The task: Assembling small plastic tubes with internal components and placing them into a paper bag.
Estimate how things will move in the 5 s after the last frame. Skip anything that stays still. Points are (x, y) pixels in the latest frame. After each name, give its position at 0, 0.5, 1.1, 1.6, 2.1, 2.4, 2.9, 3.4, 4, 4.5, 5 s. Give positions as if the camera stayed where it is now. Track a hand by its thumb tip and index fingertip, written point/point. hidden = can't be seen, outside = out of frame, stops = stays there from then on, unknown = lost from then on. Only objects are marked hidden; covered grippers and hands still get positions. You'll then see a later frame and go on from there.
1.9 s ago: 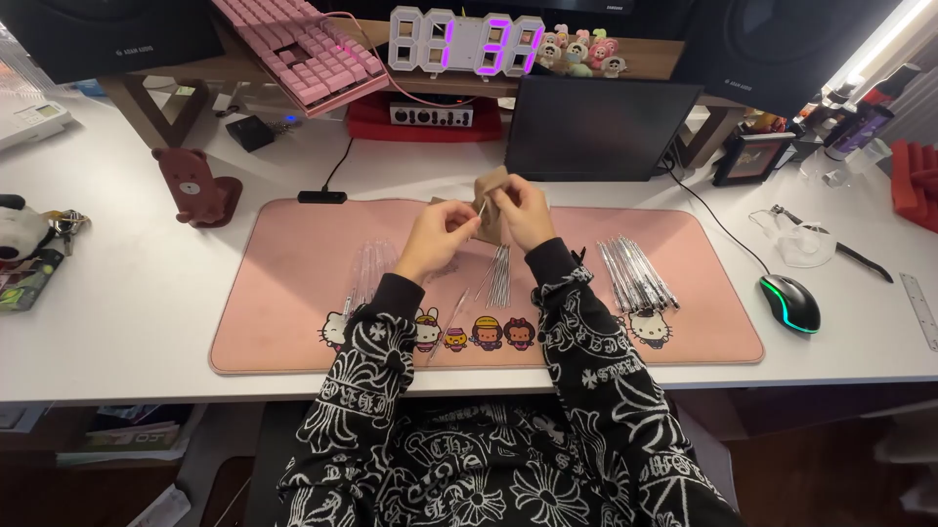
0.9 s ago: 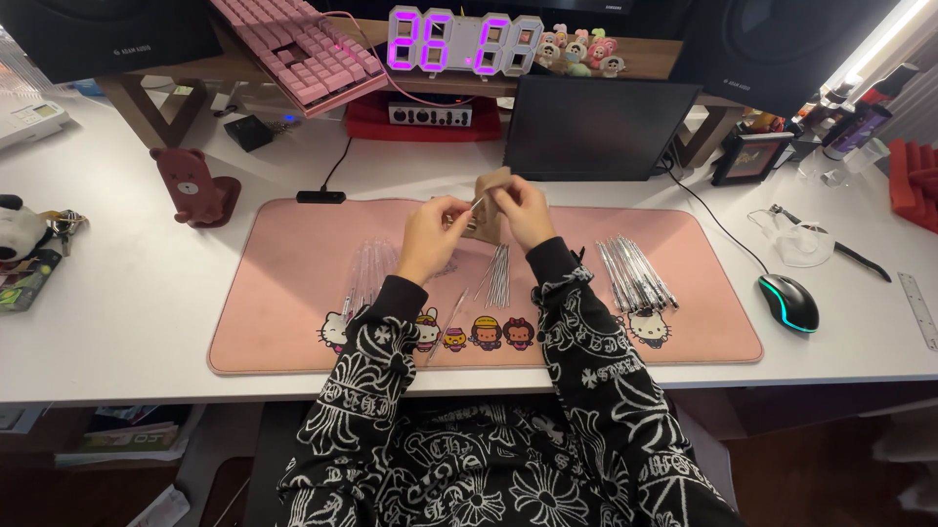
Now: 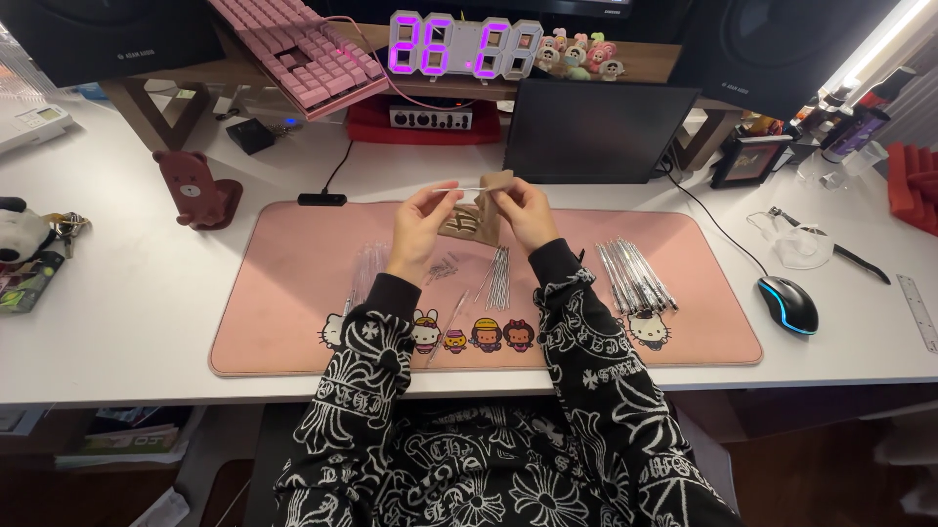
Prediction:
thin white pen refill: (466, 189) (425, 168) (457, 185) (507, 188) (506, 191) (509, 187) (532, 193) (538, 189) (526, 193) (515, 201) (499, 205)
clear plastic pen barrel: (451, 321) (451, 321) (451, 321) (451, 321) (465, 300) (472, 290) (470, 221) (474, 250) stops
left hand: (459, 192)/(456, 180) (405, 171)/(405, 165) (440, 182)/(439, 178) (472, 277)/(460, 271) (463, 311)/(455, 304) (464, 307)/(455, 303) (472, 205)/(472, 193) (478, 234)/(483, 230) (480, 243)/(489, 238) (482, 245)/(490, 241) (479, 237)/(486, 232)
right hand: (487, 189)/(485, 185) (503, 173)/(507, 171) (484, 187)/(479, 177) (549, 169)/(539, 168) (546, 170)/(538, 165) (550, 168)/(541, 164) (559, 168)/(561, 155) (560, 166)/(564, 155) (555, 165)/(559, 155) (542, 169)/(546, 159) (515, 177)/(518, 166)

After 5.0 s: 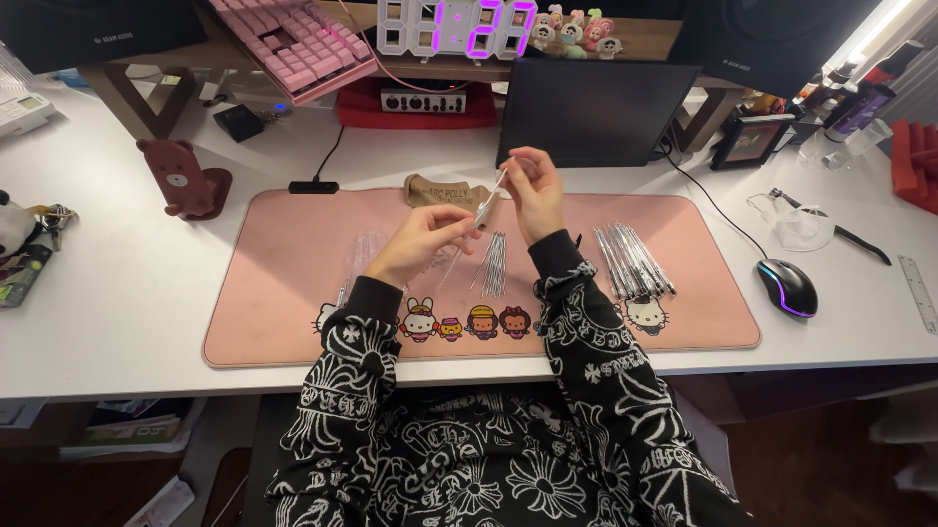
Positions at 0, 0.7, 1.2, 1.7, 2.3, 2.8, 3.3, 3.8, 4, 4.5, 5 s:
thin white pen refill: (494, 192) (459, 225) (455, 223) (453, 223) hidden hidden hidden hidden hidden (458, 316) (458, 316)
clear plastic pen barrel: (465, 243) (455, 234) (452, 232) (449, 233) (460, 257) (474, 301) (462, 295) (449, 310) stops
small black pen part: hidden hidden hidden hidden hidden hidden (569, 273) (565, 268) (504, 246) (386, 145) (439, 154)
left hand: (474, 224)/(480, 220) (465, 210)/(469, 203) (461, 206)/(464, 200) (459, 204)/(464, 199) (472, 248)/(474, 235) (478, 317)/(475, 309) (476, 316)/(471, 298) (483, 290)/(479, 282) (498, 247)/(503, 237) (390, 150)/(395, 154) (440, 172)/(436, 162)
right hand: (510, 163)/(513, 151) (476, 183)/(472, 185) (471, 185)/(467, 179) (469, 186)/(465, 177) (522, 159)/(513, 150) (563, 230)/(566, 230) (578, 282)/(588, 278) (569, 275)/(574, 272) (511, 257)/(516, 254) (422, 197)/(438, 182) (465, 161)/(467, 156)

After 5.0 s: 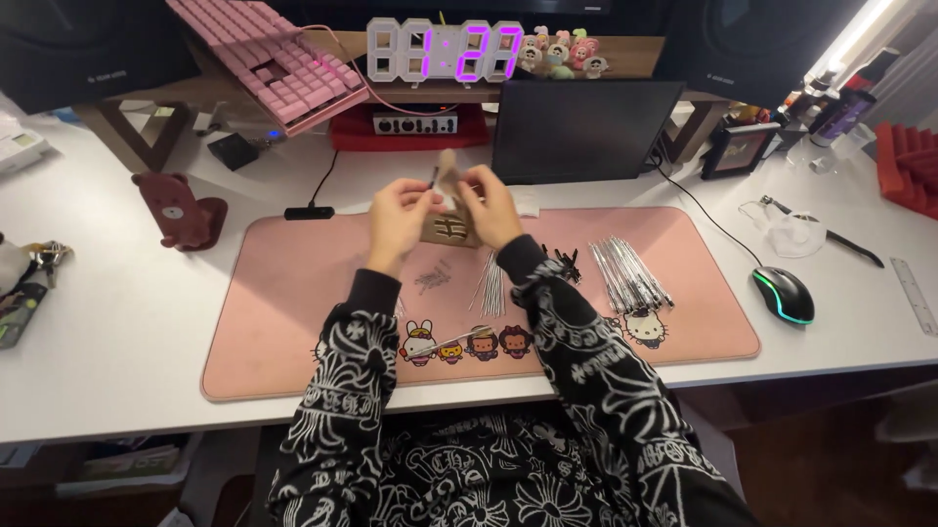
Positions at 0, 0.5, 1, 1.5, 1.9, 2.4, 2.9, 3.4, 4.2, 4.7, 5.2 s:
brown cloth: (450, 208) (469, 205) (473, 209) (467, 219) stops
small black pen part: (434, 177) (461, 202) (465, 209) (458, 203) stops
left hand: (435, 195)/(431, 185) (460, 212)/(462, 204) (465, 216)/(464, 210) (453, 208)/(456, 199) (458, 208)/(459, 201) (457, 208)/(457, 200) (454, 205)/(455, 196) (462, 211)/(462, 201) (459, 210)/(460, 202) stops
right hand: (459, 182)/(461, 177) (474, 192)/(471, 189) (474, 193)/(474, 197) (464, 203)/(468, 201) (467, 203)/(465, 205) (466, 202)/(469, 204) (473, 196)/(471, 195) (467, 200)/(468, 199) (467, 202)/(468, 199) (473, 200)/(473, 201) (475, 198)/(473, 199)

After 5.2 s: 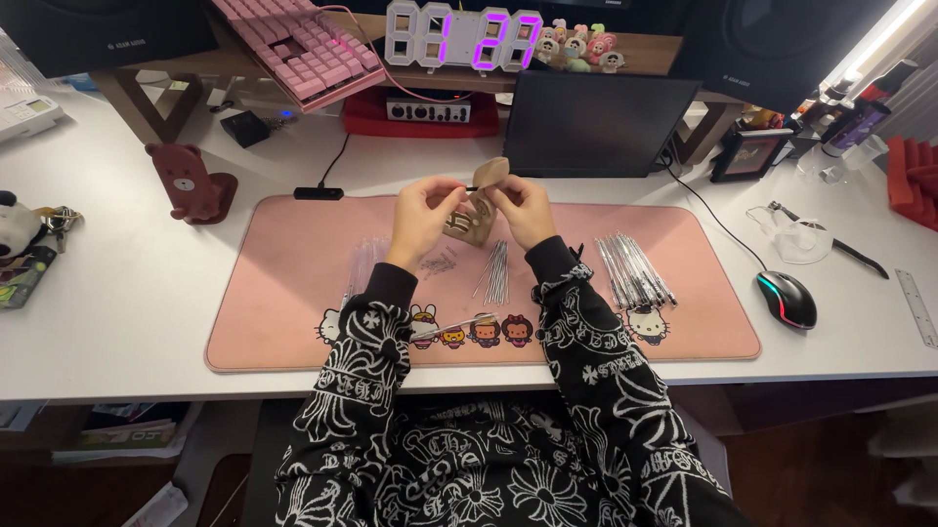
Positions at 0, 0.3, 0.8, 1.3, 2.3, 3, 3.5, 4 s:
left hand: (465, 192)/(468, 183) (467, 195)/(470, 186) (470, 196)/(468, 188) (466, 190)/(464, 184) (471, 193)/(469, 183) (484, 207)/(478, 198) (476, 197)/(486, 215) (484, 204)/(476, 207)

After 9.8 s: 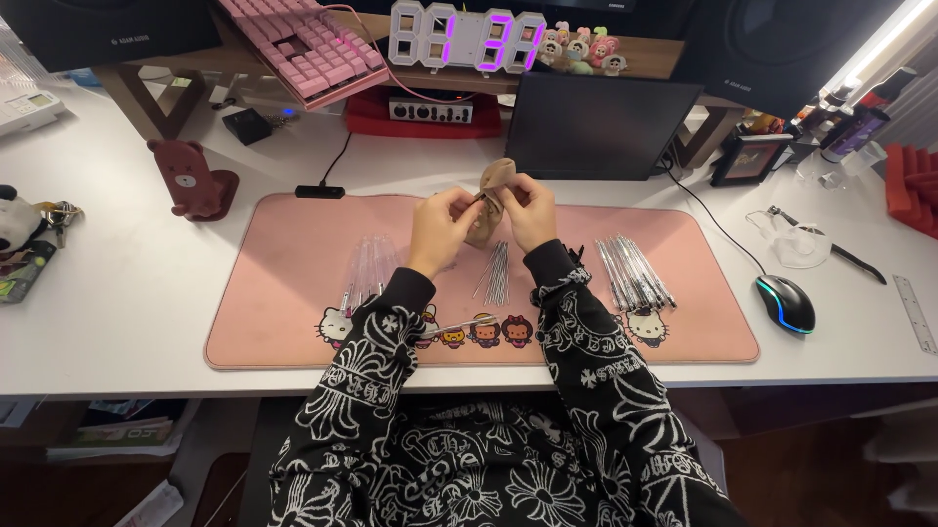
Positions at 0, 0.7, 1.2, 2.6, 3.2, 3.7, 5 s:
small black pen part: (481, 195) (481, 193) (479, 195) (455, 186) (472, 195) stops
left hand: (483, 204)/(479, 206) (482, 200)/(479, 204) (471, 194)/(477, 212) (447, 173)/(448, 172) (477, 199)/(470, 193) (476, 200)/(480, 205) (473, 199)/(474, 189)

